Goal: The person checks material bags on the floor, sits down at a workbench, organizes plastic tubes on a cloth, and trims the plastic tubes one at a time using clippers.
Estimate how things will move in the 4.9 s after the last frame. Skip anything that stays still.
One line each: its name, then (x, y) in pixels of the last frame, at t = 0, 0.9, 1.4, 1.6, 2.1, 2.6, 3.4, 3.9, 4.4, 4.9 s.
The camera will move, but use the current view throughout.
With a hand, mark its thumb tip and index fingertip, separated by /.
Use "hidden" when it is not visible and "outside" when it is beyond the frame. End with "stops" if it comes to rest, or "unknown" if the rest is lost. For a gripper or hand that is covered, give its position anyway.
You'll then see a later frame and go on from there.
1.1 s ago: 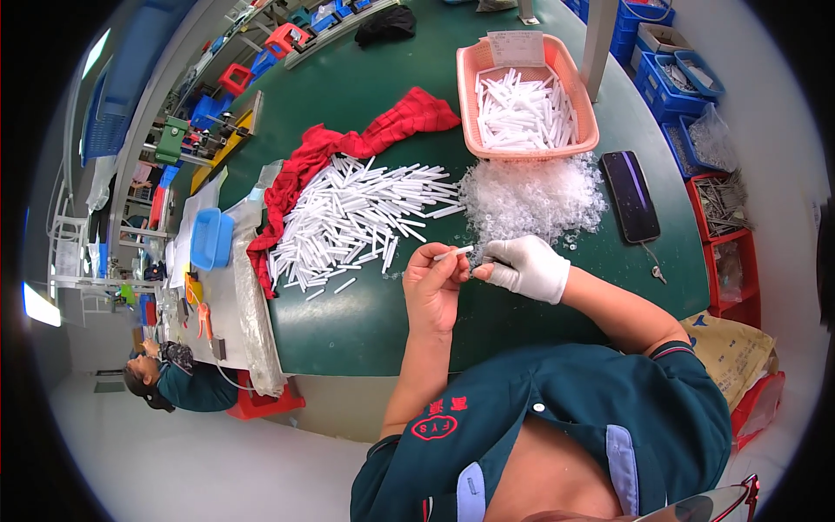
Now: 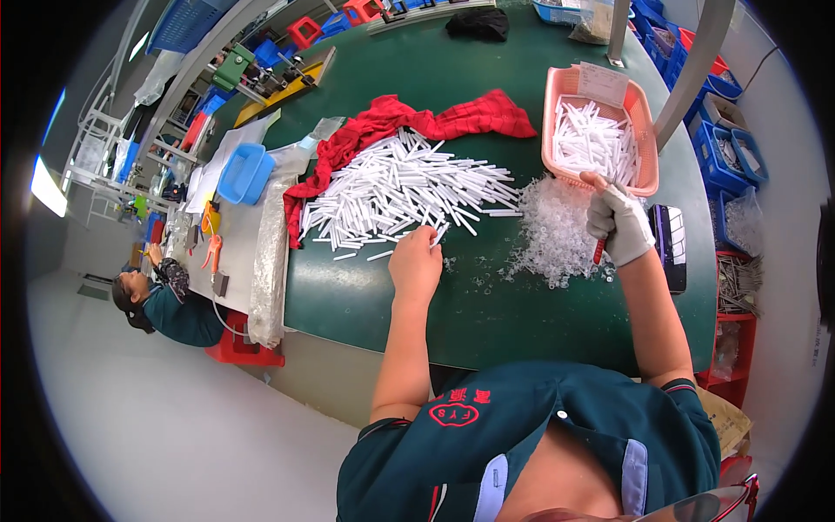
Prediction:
small red-handled clippers: (600, 248) (537, 255) (542, 257) (542, 258) (535, 263) (604, 234) (538, 260) (538, 264) (542, 268) (548, 261)
white plastic tube: (438, 235) (508, 250) (527, 261) (526, 266) (516, 258) hidden hidden hidden hidden hidden
white plastic tube: hidden hidden hidden hidden hidden (495, 266) (521, 268) (521, 271) (521, 278) (514, 265)
left hand: (436, 246)/(431, 237) (507, 268)/(506, 247) (525, 282)/(528, 257) (524, 286)/(529, 261) (502, 264)/(505, 257) (493, 276)/(492, 265) (524, 289)/(527, 258) (522, 290)/(528, 264) (518, 289)/(525, 267) (514, 279)/(514, 257)
right hand: (599, 178)/(587, 178) (531, 264)/(538, 251) (534, 268)/(547, 253) (536, 265)/(551, 259) (539, 256)/(535, 269) (598, 210)/(595, 230) (534, 270)/(545, 253) (532, 270)/(548, 257) (534, 272)/(548, 274) (546, 257)/(552, 264)

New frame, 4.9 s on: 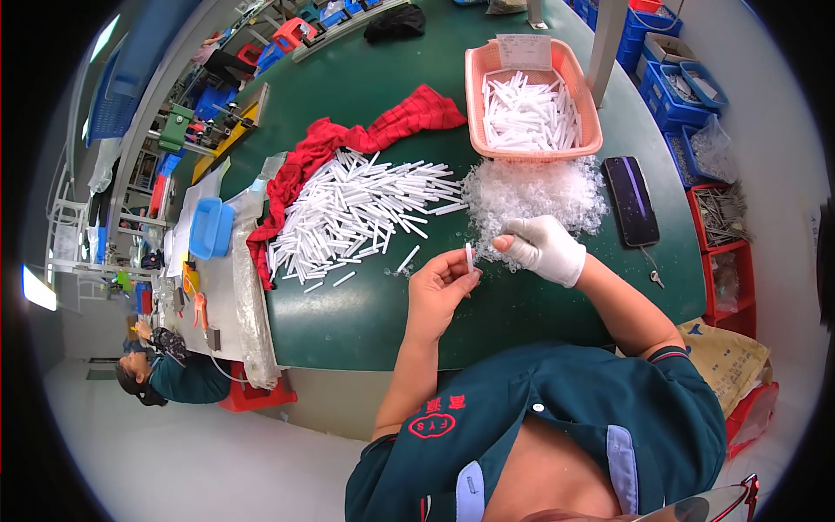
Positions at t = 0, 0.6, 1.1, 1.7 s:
right hand: (496, 245)/(508, 249) (484, 260)/(503, 248) stops

